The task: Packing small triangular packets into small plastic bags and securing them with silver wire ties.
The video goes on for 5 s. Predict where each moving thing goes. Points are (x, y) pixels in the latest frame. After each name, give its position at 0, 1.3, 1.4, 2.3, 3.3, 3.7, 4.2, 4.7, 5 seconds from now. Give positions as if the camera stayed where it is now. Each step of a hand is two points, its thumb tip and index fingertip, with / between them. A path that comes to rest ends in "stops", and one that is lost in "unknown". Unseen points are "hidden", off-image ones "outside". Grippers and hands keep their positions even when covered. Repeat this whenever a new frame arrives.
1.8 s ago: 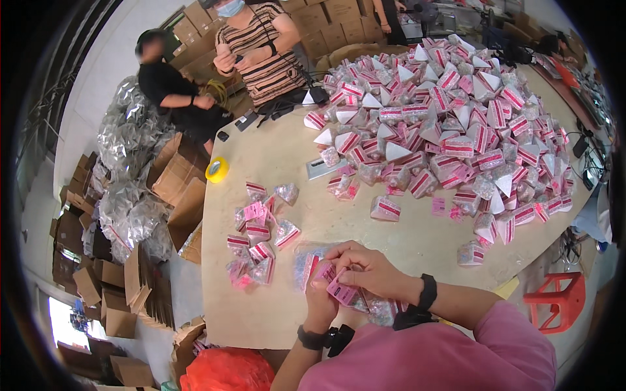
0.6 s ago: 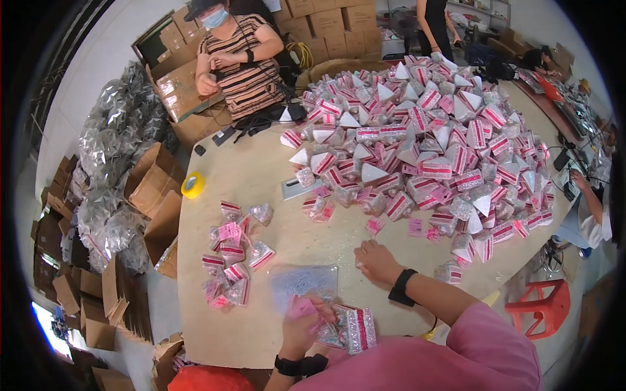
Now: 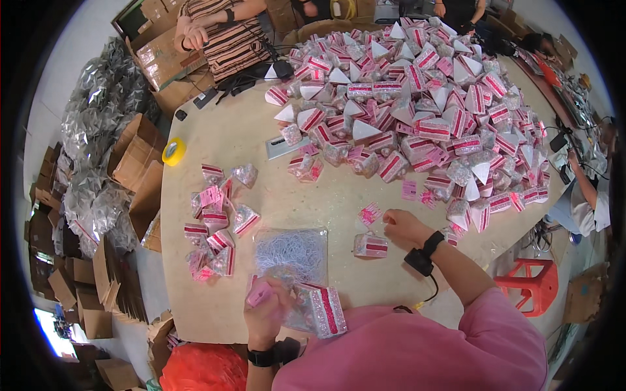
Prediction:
bunch of triangular packets with pink tags: (305, 305) (300, 282) (299, 279) (326, 303) (330, 312) (332, 308) (323, 306) (298, 315) (285, 322)
triangular packet with pink stripe: (370, 245) (388, 248) (386, 270) hidden hidden hidden hidden hidden hidden
clear bag of silver wire ties: (291, 255) (291, 255) (291, 255) (291, 255) (291, 255) (291, 255) (291, 255) (291, 255) (268, 277)
left hand: (276, 297)/(277, 285) (260, 263)/(286, 250) (262, 259)/(287, 245) (289, 270)/(315, 255) (318, 273)/(320, 262) (321, 284)/(321, 276) (312, 281)/(311, 268) (274, 293)/(278, 286) (259, 309)/(263, 303)
right hand: (387, 228)/(388, 221) (389, 247)/(390, 237) (385, 270)/(385, 259) (306, 280)/(299, 270) (317, 293)/(291, 273) (305, 281)/(296, 275) (296, 282)/(299, 273) (270, 285)/(270, 279) (297, 244)/(298, 247)

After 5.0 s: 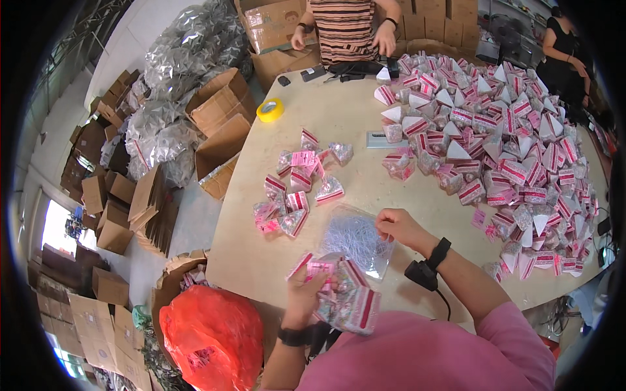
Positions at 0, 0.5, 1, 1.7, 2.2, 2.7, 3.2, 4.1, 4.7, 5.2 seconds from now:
bunch of triangular packets with pink tags: (341, 293) (314, 316) (321, 316) (330, 309) (346, 310) (343, 313) (351, 309) (351, 306) (348, 302) (347, 299)
single silver wire tie: hidden hidden hidden (384, 230) (394, 233) (387, 225) (340, 269) hidden hidden hidden
left hand: (322, 273)/(328, 268) (293, 304)/(293, 293) (305, 304)/(308, 299) (315, 292)/(320, 288) (336, 288)/(340, 286) (334, 289)/(339, 284) (352, 298)/(361, 290) (343, 287)/(351, 276) (329, 279)/(338, 272) (325, 276)/(334, 269)
right hand: (379, 226)/(378, 230) (370, 243)/(371, 244) (389, 244)/(386, 247) (394, 218)/(391, 224) (415, 220)/(404, 214) (405, 228)/(404, 233) (342, 253)/(340, 260) (354, 286)/(333, 269) (351, 267)/(339, 256) (353, 269)/(346, 254)

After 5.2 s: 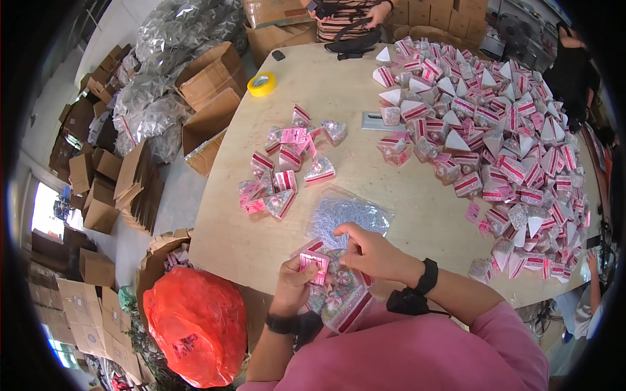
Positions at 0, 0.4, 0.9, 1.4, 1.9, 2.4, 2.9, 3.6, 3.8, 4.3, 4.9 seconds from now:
bunch of triangular packets with pink tags: (336, 289) (343, 283) (355, 287) (356, 288) (357, 288) (357, 289) (358, 290) (348, 288) (330, 284) (329, 284) (334, 284)
single silver wire tie: hidden (360, 248) (370, 246) (365, 249) (365, 250) (369, 256) (368, 253) (359, 253) (357, 237) (321, 245) (340, 255)
left hand: (314, 265)/(324, 257) (332, 258)/(337, 251) (354, 261)/(356, 251) (359, 265)/(360, 251) (360, 264)/(362, 249) (360, 264)/(361, 247) (360, 264)/(360, 247) (345, 269)/(350, 259) (312, 275)/(318, 270) (307, 273)/(314, 268) (313, 270)/(318, 263)
right hand: (345, 259)/(338, 241) (365, 248)/(366, 254) (383, 245)/(384, 251) (375, 249)/(376, 258) (374, 251)/(376, 259) (375, 252)/(376, 260) (374, 252)/(375, 254) (362, 253)/(365, 246) (363, 236)/(360, 239) (330, 255)/(326, 252) (348, 254)/(346, 258)

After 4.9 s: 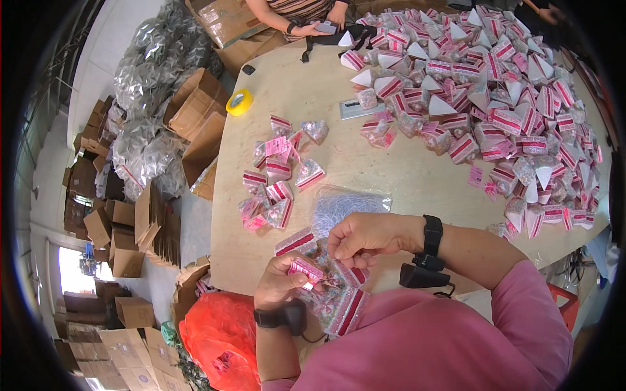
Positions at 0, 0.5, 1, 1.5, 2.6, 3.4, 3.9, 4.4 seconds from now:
bunch of triangular packets with pink tags: (330, 286) (329, 283) (331, 286) (335, 286) (334, 284) (348, 288) (411, 293) (435, 249)
single silver wire tie: (330, 258) (357, 250) (361, 254) (365, 255) (392, 262) (434, 263) (521, 281) (457, 273)
left hand: (305, 277)/(312, 269) (303, 276)/(309, 266) (301, 277)/(304, 269) (304, 277)/(307, 268) (306, 273)/(310, 264) (328, 273)/(331, 256) (417, 271)/(424, 264) (429, 264)/(435, 262)
right hand: (336, 256)/(337, 259) (362, 249)/(364, 252) (368, 256)/(364, 255) (373, 258)/(365, 256) (384, 258)/(388, 262) (433, 253)/(434, 259) (539, 277)/(526, 277) (467, 269)/(464, 271)

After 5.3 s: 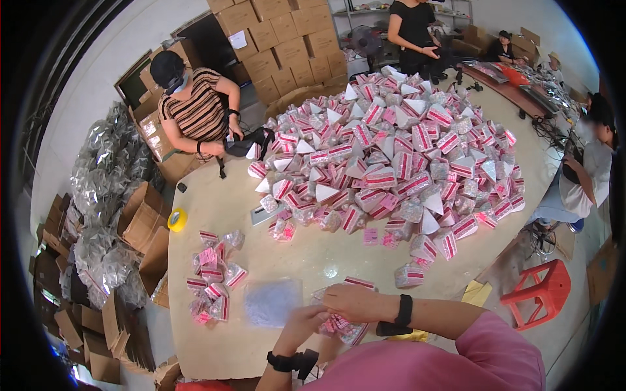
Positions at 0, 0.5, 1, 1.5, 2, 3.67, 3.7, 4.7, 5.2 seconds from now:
bunch of triangular packets with pink tags: (344, 315) (344, 309) (343, 302) (351, 305) (354, 301) (344, 306) (344, 306) (198, 324) (208, 317)
left hand: (329, 314)/(329, 312) (318, 297)/(318, 304) (311, 296)/(311, 301) (308, 294)/(316, 295) (312, 293)/(315, 285) (317, 298)/(318, 301) (317, 296)/(318, 299) (156, 294)/(160, 297) (176, 312)/(178, 315)
right hand: (332, 312)/(330, 307) (328, 312)/(328, 307) (323, 297)/(318, 296) (320, 300)/(319, 297) (308, 296)/(311, 295) outside outside (316, 322)/(310, 322) (308, 326)/(305, 321)

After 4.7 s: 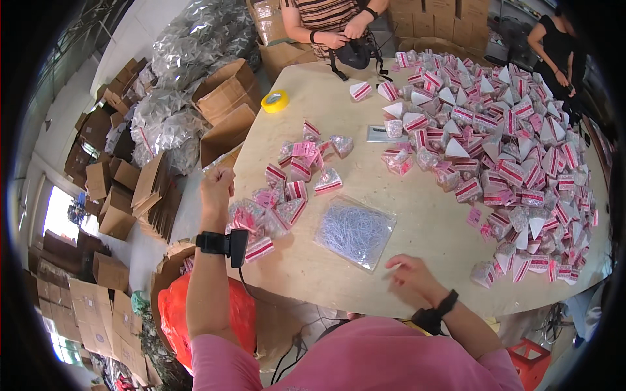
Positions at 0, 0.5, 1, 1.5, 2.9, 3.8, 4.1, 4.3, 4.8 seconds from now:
clear bag of silver wire ties: (354, 232) (356, 234) (400, 241) (413, 212) (415, 206) stops
triangular packet with pink stripe: (483, 274) (483, 274) (483, 274) (483, 274) (397, 305) (439, 287) (417, 300) (401, 309) (363, 327)
left hand: (230, 170)/(233, 175) (237, 197)/(238, 200) (222, 168)/(222, 173) (244, 202)/(246, 205) (406, 273)/(420, 281) (411, 249)/(422, 256) (389, 261)/(402, 265) (373, 271)/(386, 275) (341, 291)/(353, 296)
right hand: (397, 275)/(389, 270) (375, 271)/(374, 264) (414, 280)/(415, 280) (425, 246)/(426, 244) (403, 320)/(409, 295) (476, 305)/(478, 288) (473, 311)/(481, 294) (464, 313)/(480, 291) (458, 313)/(481, 286)

